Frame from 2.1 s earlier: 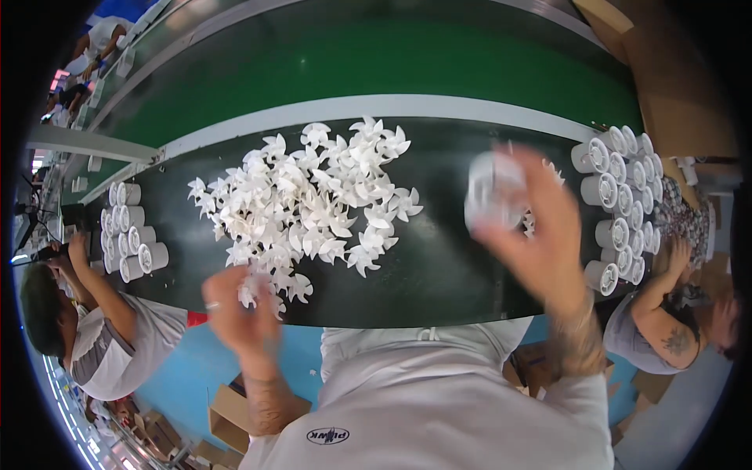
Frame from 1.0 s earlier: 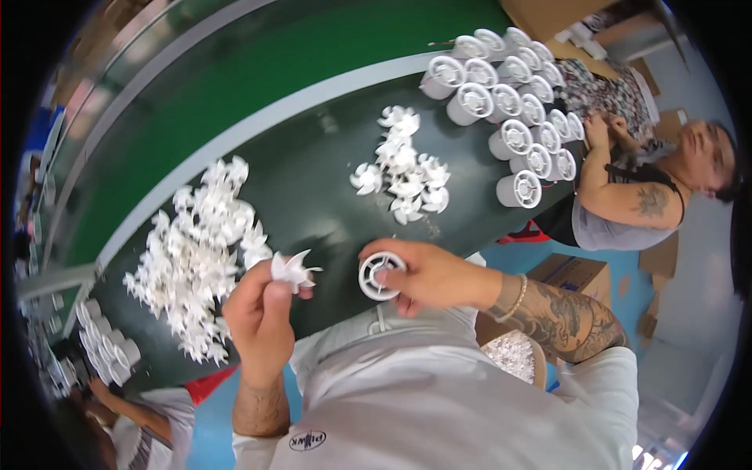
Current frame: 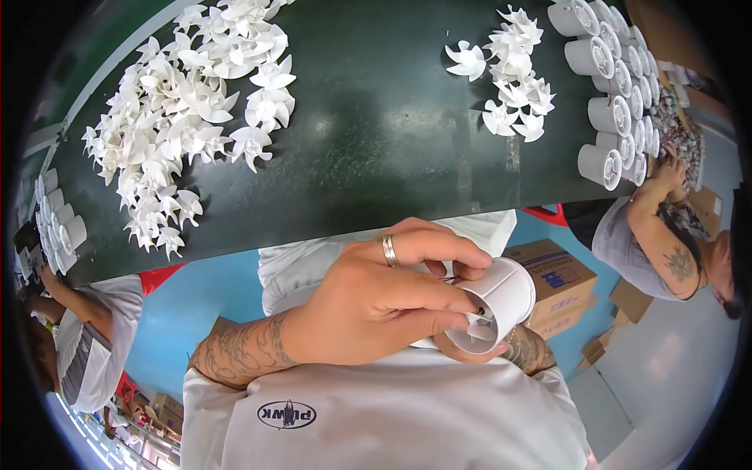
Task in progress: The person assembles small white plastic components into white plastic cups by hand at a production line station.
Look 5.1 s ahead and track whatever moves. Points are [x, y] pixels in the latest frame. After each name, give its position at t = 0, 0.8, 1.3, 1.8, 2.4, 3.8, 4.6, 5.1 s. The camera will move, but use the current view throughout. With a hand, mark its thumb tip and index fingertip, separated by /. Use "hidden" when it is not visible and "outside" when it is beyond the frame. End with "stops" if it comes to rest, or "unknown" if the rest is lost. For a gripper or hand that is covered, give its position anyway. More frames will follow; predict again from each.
white plastic cup housing: [493, 305] [484, 303] [470, 289] [372, 270] [84, 228] [78, 234] stops
white plastic cup housing: [572, 16] [572, 16] [572, 16] [572, 16] [567, 11] [469, 184] [497, 257] [487, 278]
white plastic fan blade: [478, 325] [459, 330] [454, 314] hidden hidden hidden hidden hidden
white plastic fan blade: hidden hidden hidden hidden hidden [93, 199] [428, 304] [470, 307]
left hand: [457, 323]/[462, 309] [452, 322]/[428, 305] [436, 317]/[409, 269] [372, 296]/[363, 242] [86, 253]/[69, 257] [101, 194]/[93, 196] [410, 306]/[430, 289] [439, 300]/[450, 291]
right hand: [469, 253]/[428, 258] [494, 321]/[446, 283] [486, 268]/[437, 290] [446, 277]/[410, 219] [574, 17]/outside [480, 182]/[463, 154] [547, 244]/[509, 237] [480, 251]/[444, 258]

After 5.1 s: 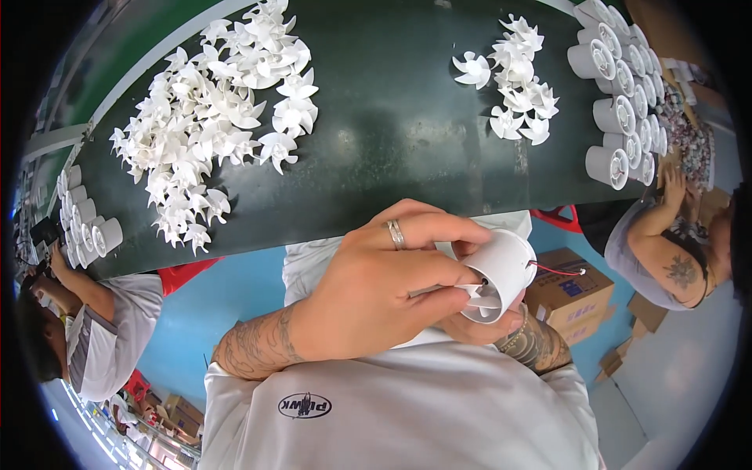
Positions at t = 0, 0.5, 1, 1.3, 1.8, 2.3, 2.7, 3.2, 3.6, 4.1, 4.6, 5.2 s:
white plastic cup housing: [498, 275] [490, 301] [474, 294] [474, 294] [121, 279] [108, 251] stops
white plastic cup housing: [607, 166] [607, 166] [607, 166] [607, 166] [607, 166] [591, 174] [569, 175] [547, 284] [511, 295] [506, 305] [493, 303] [470, 294]
white plastic fan blade: [481, 300] [464, 330] [451, 315] hidden hidden hidden hidden hidden hidden hidden hidden hidden
white plastic fan blade: [277, 150] [277, 150] [277, 150] [277, 150] [277, 150] [277, 150] [289, 153] [519, 283] [498, 305] [485, 320] [463, 308] hidden
left hand: [452, 293]/[461, 283] [454, 323]/[421, 313] [448, 318]/[427, 290] [444, 329]/[464, 262] [126, 268]/[116, 274] [233, 210]/[216, 180] [277, 177]/[282, 148] [485, 279]/[503, 262] [476, 317]/[484, 296] [472, 334]/[469, 306] [471, 326]/[447, 286] [437, 307]/[470, 266]
right hand: [493, 251]/[458, 257] [505, 278]/[452, 261] [517, 272]/[460, 307] [493, 265]/[423, 281] [618, 184]/[629, 172] [608, 176]/[600, 164] [576, 172]/[563, 156] [573, 262]/[541, 256] [497, 275]/[460, 271] [493, 316]/[459, 299] [480, 328]/[458, 295] [500, 306]/[453, 283]

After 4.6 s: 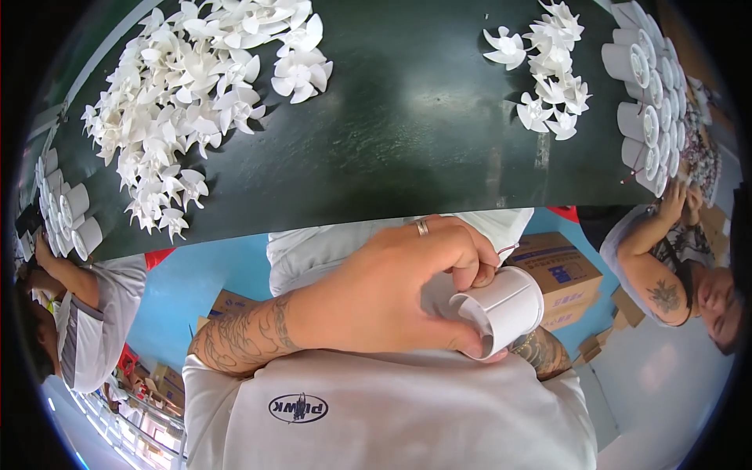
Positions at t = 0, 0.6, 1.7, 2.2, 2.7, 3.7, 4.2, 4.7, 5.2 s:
white plastic cup housing: [499, 310] [479, 299] [85, 219] stops
white plastic cup housing: [640, 159] [640, 159] [637, 163] [607, 182] [602, 175] [598, 173] [593, 161] [585, 154] [561, 224]
white plastic fan blade: [302, 74] [302, 74] [302, 74] [316, 79] [335, 86] [336, 3] [515, 70] [508, 108] [464, 167]
white plastic fan blade: hidden hidden hidden hidden [344, 83] [443, 16] stops
left hand: [475, 335]/[455, 294] [439, 309]/[481, 270] [81, 236]/[67, 238] [314, 103]/[315, 63] [335, 121]/[331, 72] outside/[368, 6] [484, 30]/[516, 50] [496, 109]/[499, 87] [450, 177]/[457, 151]
right hand: [478, 325]/[456, 287] [503, 309]/[455, 279] [626, 179]/[637, 167] [610, 188]/[613, 169] [601, 173]/[590, 149] [600, 171]/[581, 146] [597, 160]/[574, 136] [579, 148]/[564, 128] [563, 224]/[553, 179]

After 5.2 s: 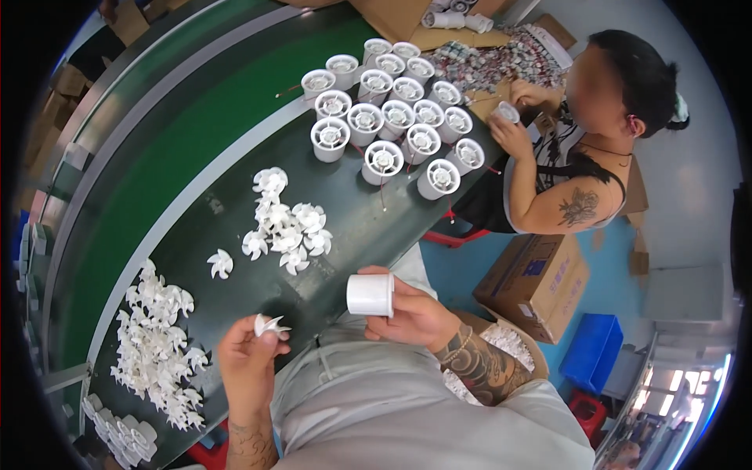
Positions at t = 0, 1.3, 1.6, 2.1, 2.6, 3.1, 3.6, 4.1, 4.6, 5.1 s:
white plastic cup housing: [370, 295] [365, 364] [359, 367] [370, 351] [386, 327] [372, 348] [350, 360] [347, 360] [330, 364] [320, 371]
white plastic fan blade: [270, 327] [417, 372] [406, 381] [421, 364] [433, 346] hidden hidden hidden hidden hidden
left hand: [272, 335]/[270, 319] [351, 387]/[339, 379] [350, 385]/[322, 386] [357, 371]/[338, 346] [369, 353]/[361, 314] [362, 370]/[357, 326] [336, 381]/[334, 344] [333, 376]/[332, 348] [323, 385]/[311, 357] [310, 379]/[303, 356]
right hand: [381, 290]/[358, 268] [392, 340]/[343, 357] [371, 353]/[346, 371] [376, 324]/[351, 351] [390, 295]/[371, 328] [378, 327]/[358, 349] [361, 350]/[334, 364] [354, 352]/[330, 367] [333, 351]/[332, 369] [323, 359]/[307, 369]

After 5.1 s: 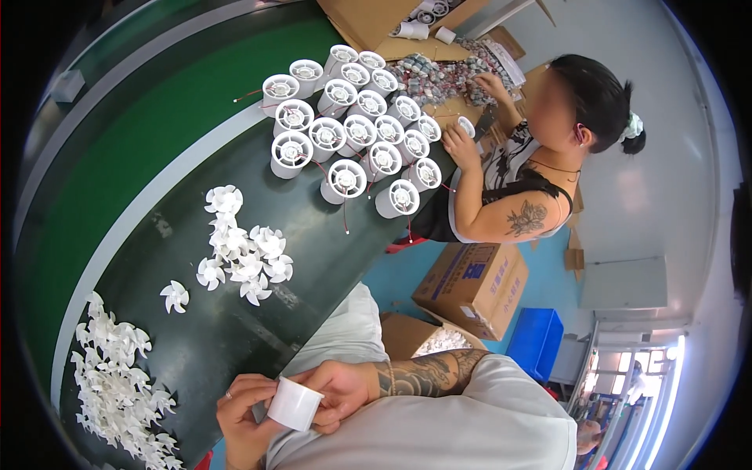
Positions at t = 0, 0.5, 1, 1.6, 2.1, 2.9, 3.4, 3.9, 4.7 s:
white plastic cup housing: [295, 404] [298, 412] [321, 384] [260, 418] outside outside stops
white plastic cup housing: [343, 181] [343, 181] [343, 181] [343, 181] [343, 181] [346, 252] [337, 282] [334, 282] [366, 375]
white plastic fan blade: [174, 296] [174, 296] [174, 296] [174, 296] [174, 296] [174, 296] [196, 320] [231, 334] [343, 399]
left hand: [285, 412]/[276, 392] [285, 420]/[280, 400] [309, 410]/[296, 370] [276, 448]/[228, 423] outside [192, 321]/[167, 287] [202, 324]/[196, 312] [234, 338]/[233, 322] [335, 397]/[341, 385]
right hand: [296, 392]/[283, 406] [302, 404]/[281, 413] [325, 372]/[313, 390] [274, 408]/[251, 407] [309, 294]/[297, 274] [360, 245]/[354, 223] [343, 283]/[325, 267] [336, 288]/[323, 268] [360, 361]/[361, 390]

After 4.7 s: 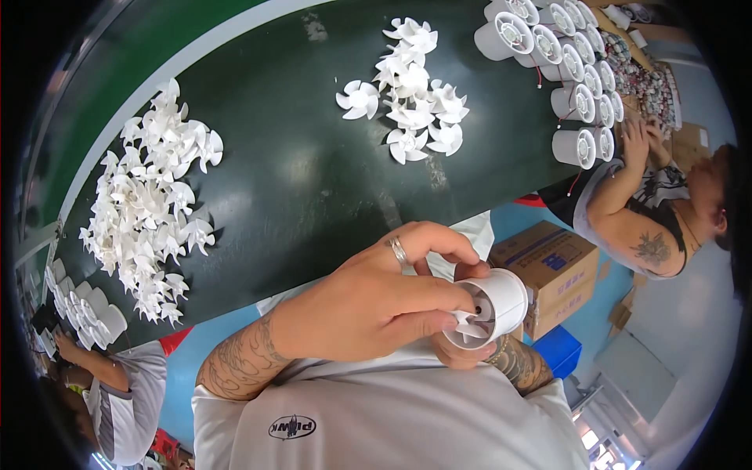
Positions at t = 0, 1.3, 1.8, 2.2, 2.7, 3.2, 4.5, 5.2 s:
white plastic cup housing: [488, 307] [443, 316] [434, 329] [422, 331] [413, 332] [546, 134] [484, 216] [497, 227]
left hand: [447, 317]/[468, 306] [412, 341]/[386, 323] [393, 326]/[385, 309] [381, 332]/[384, 303] [379, 327]/[384, 301] [358, 238]/[364, 223] [436, 198]/[444, 180] [485, 219]/[488, 160]
right hand: [463, 285]/[453, 319] [449, 314]/[423, 292] [443, 328]/[406, 303] [429, 332]/[394, 309] [420, 329]/[385, 303] [563, 149]/[532, 122] [491, 215]/[456, 173] [497, 216]/[463, 199]

